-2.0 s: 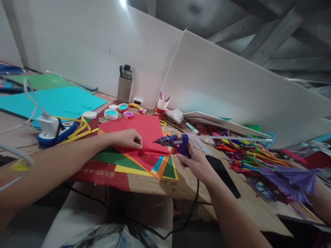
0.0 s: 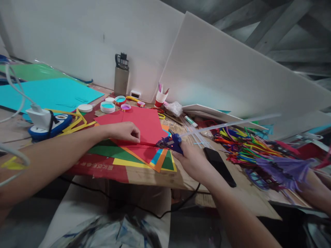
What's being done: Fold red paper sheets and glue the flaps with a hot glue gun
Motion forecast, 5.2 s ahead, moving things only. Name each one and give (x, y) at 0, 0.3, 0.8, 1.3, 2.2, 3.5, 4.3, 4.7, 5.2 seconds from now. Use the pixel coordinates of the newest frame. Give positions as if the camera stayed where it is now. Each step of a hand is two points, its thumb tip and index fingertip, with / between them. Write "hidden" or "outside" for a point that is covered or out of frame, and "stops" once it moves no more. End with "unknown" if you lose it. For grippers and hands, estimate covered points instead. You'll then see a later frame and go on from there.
blue hot glue gun: (172, 143) (165, 142) (181, 143) (155, 140) (141, 138) (161, 141) (135, 138) stops
left hand: (137, 142)/(136, 143) (133, 141)/(131, 142) (133, 141)/(130, 142) (128, 140)/(127, 142) (123, 140)/(123, 141) stops
right hand: (173, 150)/(172, 147) (167, 150)/(165, 146) (181, 151)/(183, 150) (157, 149)/(158, 148) (146, 148)/(145, 143) (164, 150)/(164, 150) (141, 148)/(141, 143) (137, 146)/(136, 141) (139, 147)/(138, 142)

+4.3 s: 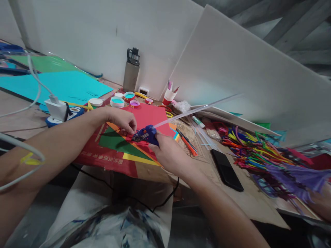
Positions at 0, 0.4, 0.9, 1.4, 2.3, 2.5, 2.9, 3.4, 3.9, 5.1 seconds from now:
blue hot glue gun: (147, 134) (144, 132) (146, 132) (167, 138) (186, 142) (192, 142) (201, 127) (194, 127) (197, 131) (197, 131)
left hand: (132, 134)/(130, 136) (131, 134)/(129, 137) (132, 134)/(130, 136) (132, 134)/(130, 136) (136, 134)/(130, 137) (141, 130)/(133, 132) (154, 142)/(158, 129) (155, 143)/(157, 128) (153, 143)/(153, 125) (144, 142)/(143, 121)
right hand: (151, 144)/(150, 140) (148, 142)/(146, 137) (149, 143)/(148, 138) (169, 147)/(168, 144) (186, 149)/(187, 151) (192, 149)/(196, 153) (197, 130)/(195, 133) (190, 130)/(191, 128) (147, 122)/(147, 115) (155, 134)/(156, 124)

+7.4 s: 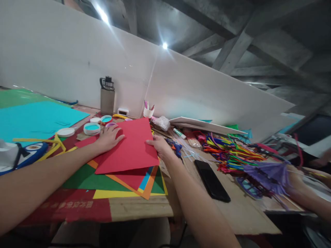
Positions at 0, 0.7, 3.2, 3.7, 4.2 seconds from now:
folded red paper sheets: (129, 146) (144, 121) (139, 135) (153, 132) (131, 149)
left hand: (124, 135)/(121, 129) (125, 123)/(131, 121) unknown
right hand: (145, 141)/(146, 139) (163, 128)/(164, 125) (173, 129)/(169, 127) (158, 145)/(161, 138) (117, 219)/(110, 210)

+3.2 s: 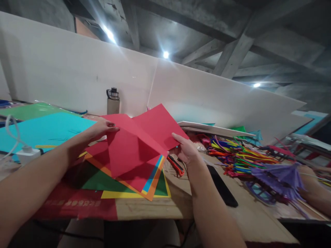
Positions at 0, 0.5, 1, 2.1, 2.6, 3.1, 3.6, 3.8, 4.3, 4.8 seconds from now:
blue hot glue gun: (178, 150) (178, 150) (178, 150) (178, 150) (176, 146) (186, 141) (162, 144) (147, 150) (149, 152) (163, 153)
folded red paper sheets: (142, 139) (155, 136) (135, 153) (132, 169) (134, 162) (135, 157) (137, 156) stops
right hand: (173, 132)/(170, 131) (159, 148)/(163, 141) (122, 213)/(117, 205) (150, 162)/(148, 162) (175, 146)/(179, 146) (180, 143)/(185, 142) (163, 155)/(163, 149) (151, 158)/(149, 152) (152, 160)/(151, 153) (165, 159)/(164, 153)

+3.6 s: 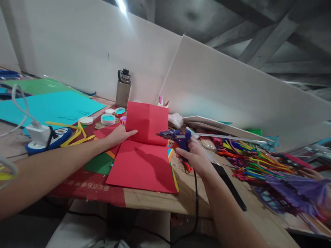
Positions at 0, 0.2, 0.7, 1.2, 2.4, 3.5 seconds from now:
blue hot glue gun: (178, 137) (160, 140) (160, 142) (174, 146) (170, 146) (154, 144)
right hand: (176, 148)/(175, 142) (161, 149)/(159, 143) (161, 151)/(160, 144) (174, 152)/(173, 146) (170, 153)/(169, 148) (155, 151)/(155, 144)

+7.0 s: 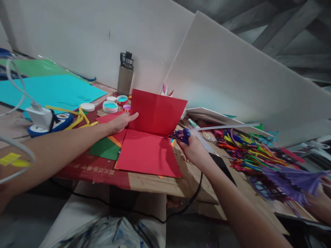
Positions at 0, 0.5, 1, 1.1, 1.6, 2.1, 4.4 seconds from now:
blue hot glue gun: (182, 136) (182, 137) (178, 139) (172, 136) (169, 133) (158, 131) (185, 141)
right hand: (180, 141)/(182, 139) (182, 142)/(183, 139) (176, 144)/(175, 139) (171, 143)/(170, 138) (168, 140)/(169, 137) (159, 139)/(159, 135) (184, 146)/(185, 146)

